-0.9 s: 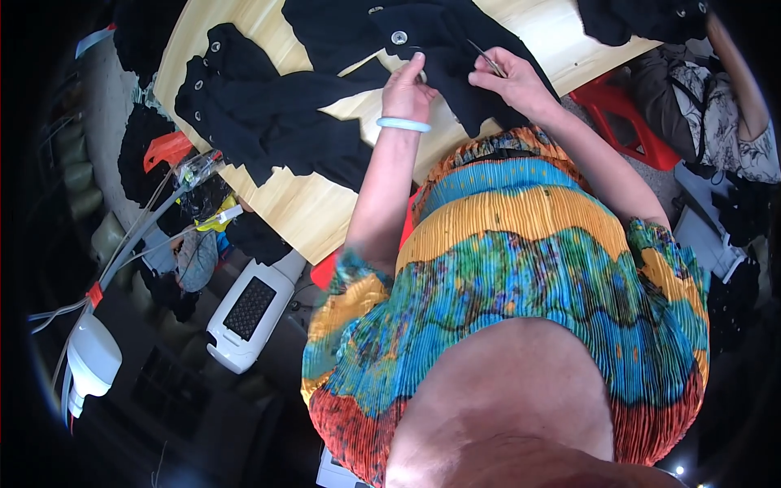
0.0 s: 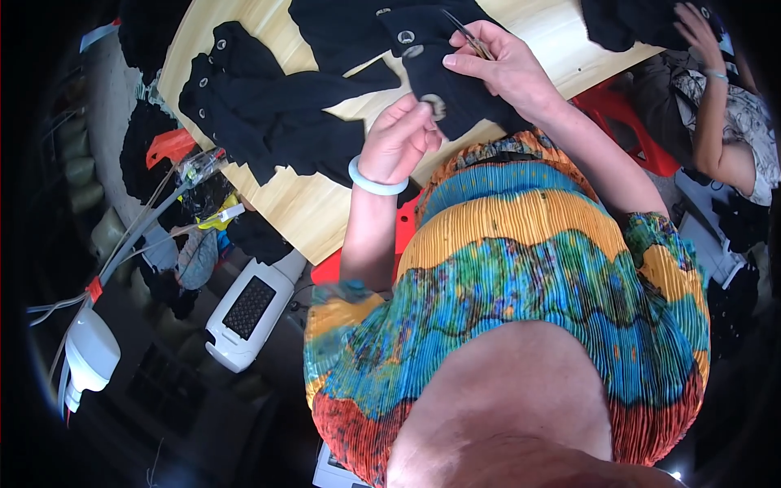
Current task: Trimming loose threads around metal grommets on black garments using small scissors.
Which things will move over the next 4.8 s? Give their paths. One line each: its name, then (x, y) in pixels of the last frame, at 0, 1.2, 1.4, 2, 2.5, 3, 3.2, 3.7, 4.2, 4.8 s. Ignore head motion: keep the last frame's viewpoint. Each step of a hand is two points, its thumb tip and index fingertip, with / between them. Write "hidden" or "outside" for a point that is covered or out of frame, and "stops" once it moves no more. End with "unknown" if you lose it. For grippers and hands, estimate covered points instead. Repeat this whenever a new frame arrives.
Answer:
small thread scissors: (470, 38) (502, 57) (507, 51) (499, 116) (494, 110) (490, 108) (493, 101) (528, 72) (521, 24) hidden
black garment with metal grommets: (430, 46) (429, 49) (432, 48) (431, 48) (434, 46) (433, 47) (431, 46) (431, 47) (442, 37) (428, 20)
left hand: (417, 108)/(431, 92) (424, 114)/(431, 85) (430, 119)/(437, 89) (419, 111)/(422, 86) (429, 118)/(431, 90) (433, 118)/(434, 89) (422, 114)/(427, 88) (430, 123)/(434, 94) (498, 143)/(485, 130) (574, 177)/(584, 167)
right hand: (449, 57)/(452, 44) (486, 64)/(479, 51) (489, 66)/(483, 56) (504, 131)/(502, 108) (498, 120)/(495, 108) (494, 119)/(494, 106) (497, 113)/(496, 97) (495, 72)/(497, 60) (492, 23)/(490, 20) (457, 84)/(445, 71)

